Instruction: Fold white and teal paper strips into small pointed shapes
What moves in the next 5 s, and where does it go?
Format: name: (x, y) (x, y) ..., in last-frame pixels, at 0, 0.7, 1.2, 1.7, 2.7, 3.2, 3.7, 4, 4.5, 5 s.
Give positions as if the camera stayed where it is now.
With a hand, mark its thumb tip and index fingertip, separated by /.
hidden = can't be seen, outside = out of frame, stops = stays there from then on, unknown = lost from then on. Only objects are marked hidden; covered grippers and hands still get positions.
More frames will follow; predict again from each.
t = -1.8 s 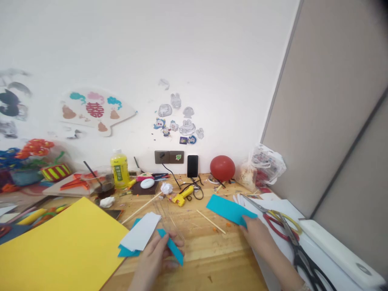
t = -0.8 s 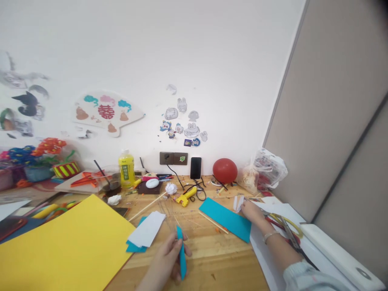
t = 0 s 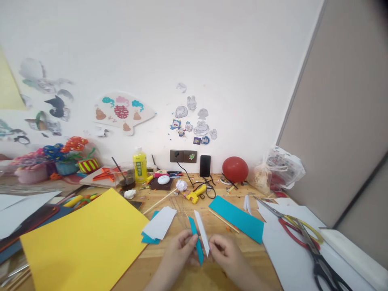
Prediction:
folded teal paper piece: (196, 239) (197, 240) (197, 235) (211, 250) (206, 261) (207, 240) (196, 226) (197, 226) (199, 240) (200, 246)
folded white paper piece: (202, 232) (203, 235) (196, 241) (202, 251) (204, 263) (204, 249) (194, 234) (193, 240) (196, 242) (197, 247)
folded white paper piece: (247, 204) (247, 204) (247, 204) (247, 204) (247, 204) (247, 204) (247, 201) (241, 198) (202, 238) (202, 245)
left hand: (202, 235)/(201, 242) (201, 235)/(201, 242) (206, 242)/(205, 245) (213, 255)/(213, 258) (215, 262)/(212, 266) (212, 255)/(210, 259) (199, 235)/(197, 250) (200, 235)/(201, 244) (203, 237)/(207, 236) (204, 240)/(205, 250)
right hand: (209, 245)/(212, 261) (211, 249)/(213, 262) (208, 253)/(210, 266) (213, 242)/(215, 253) (209, 250)/(213, 264) (215, 237)/(216, 248) (247, 203)/(250, 204) (245, 203)/(242, 205) (206, 245)/(203, 253) (203, 279)/(202, 233)

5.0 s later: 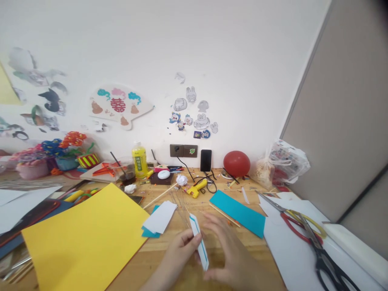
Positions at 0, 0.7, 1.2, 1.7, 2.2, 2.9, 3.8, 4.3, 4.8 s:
folded teal paper piece: (200, 241) (207, 256) (204, 240) (212, 245) (208, 246) (207, 245) (210, 242) (275, 205) (274, 207)
folded white paper piece: (198, 242) (204, 256) (200, 253) (207, 249) (206, 246) (206, 242) (209, 238) (274, 206) (273, 208)
folded white paper piece: (202, 241) (209, 255) (203, 251) (210, 248) (207, 246) (207, 246) (210, 243) (276, 204) (275, 207)
left hand: (204, 235)/(206, 244) (209, 245)/(210, 259) (209, 244)/(209, 257) (210, 253)/(210, 268) (210, 248)/(207, 265) (202, 241)/(193, 256) (200, 231)/(193, 246) (187, 218)/(185, 227) (184, 219)/(182, 231)
right hand: (203, 273)/(202, 228) outside/(201, 224) (207, 276)/(204, 219) (213, 240)/(205, 237) (211, 239)/(211, 253) (220, 239)/(226, 248) (222, 236)/(226, 245) (282, 213)/(279, 220) unknown

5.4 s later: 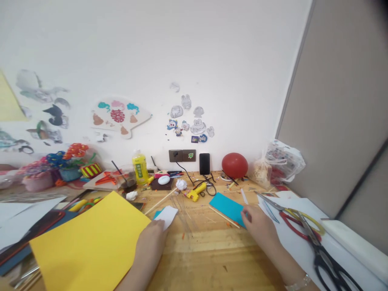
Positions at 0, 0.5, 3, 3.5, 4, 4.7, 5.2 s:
white paper strip: (165, 218) (202, 232) (209, 238) (216, 239) (214, 240) (213, 234) (216, 235)
left hand: (165, 228)/(164, 233) (191, 238)/(198, 233) (212, 240)/(211, 245) unknown
right hand: (245, 214)/(244, 217) (214, 232)/(214, 215) (215, 235)/(221, 235) (218, 229)/(221, 227) (217, 227)/(219, 224) (211, 234)/(211, 231) (218, 225)/(221, 232)

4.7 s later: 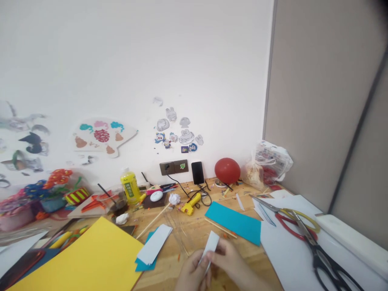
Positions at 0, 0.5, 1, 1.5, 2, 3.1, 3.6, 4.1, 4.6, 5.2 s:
white paper strip: (209, 251) (213, 253) (214, 254) (213, 251) (214, 249) (211, 262) (211, 256) (212, 255) (210, 255) (223, 238)
left hand: (208, 254)/(211, 266) (207, 259)/(208, 278) (210, 258)/(208, 282) (212, 263)/(209, 276) (214, 266)/(205, 273) (212, 266)/(217, 287) (211, 264)/(213, 284) (211, 264)/(210, 281) (211, 263)/(211, 278) (207, 260)/(212, 277)
right hand: (207, 253)/(208, 248) (213, 242)/(218, 248) (215, 238)/(219, 247) (210, 250)/(215, 253) (212, 246)/(217, 250) (211, 248)/(217, 259) (208, 254)/(213, 261) (210, 247)/(218, 267) (214, 244)/(222, 260) (222, 230)/(233, 245)

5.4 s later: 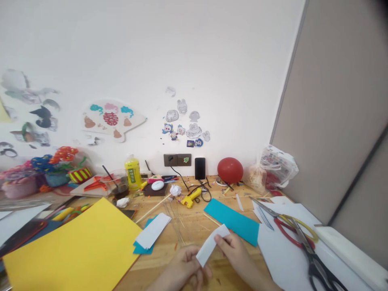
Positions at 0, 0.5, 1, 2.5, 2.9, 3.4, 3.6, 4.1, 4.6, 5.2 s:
white paper strip: (212, 244) (208, 241) (204, 244) (205, 241) (206, 241) (204, 240) (203, 242) (204, 248) (203, 244) (213, 277)
left hand: (204, 251)/(207, 261) (205, 251)/(210, 256) (207, 253)/(203, 256) (212, 263)/(208, 256) (212, 264)/(209, 256) (210, 258)/(207, 257) (208, 252)/(205, 258) (200, 248)/(196, 255) (194, 236)/(193, 247) (205, 249)/(200, 267)
right hand: (215, 234)/(222, 248) (213, 240)/(215, 234) (209, 262)/(204, 268) (210, 258)/(206, 256) (211, 259)/(206, 254) (207, 257)/(205, 244) (206, 256)/(204, 246) (216, 241)/(215, 233) (212, 246)/(214, 248) (206, 256)/(204, 261)

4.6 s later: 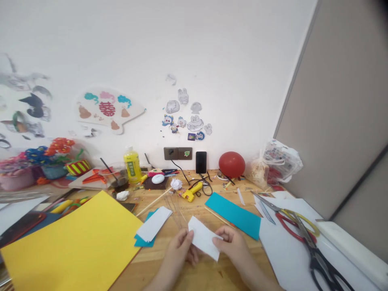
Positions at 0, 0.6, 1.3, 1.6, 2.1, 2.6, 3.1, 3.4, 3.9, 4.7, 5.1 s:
white paper strip: (204, 238) (215, 270) (219, 271) (219, 272) (216, 270) (217, 273) (219, 272) (219, 275) (219, 273) (219, 275) (219, 277)
left hand: (195, 230)/(194, 240) (207, 243)/(202, 260) (211, 251)/(207, 260) (211, 251)/(206, 260) (205, 241)/(203, 254) (206, 242)/(203, 257) (205, 243)/(202, 258) (208, 244)/(202, 258) (204, 240)/(201, 256) (206, 243)/(202, 257) (207, 245)/(203, 260)
right hand: (213, 240)/(216, 241) (207, 249)/(206, 254) (208, 256)/(210, 249) (208, 258)/(210, 249) (209, 248)/(203, 253) (207, 247)/(205, 251) (206, 249)/(211, 251) (205, 250)/(210, 253) (206, 250)/(209, 250) (208, 252)/(210, 252) (207, 253)/(211, 256)

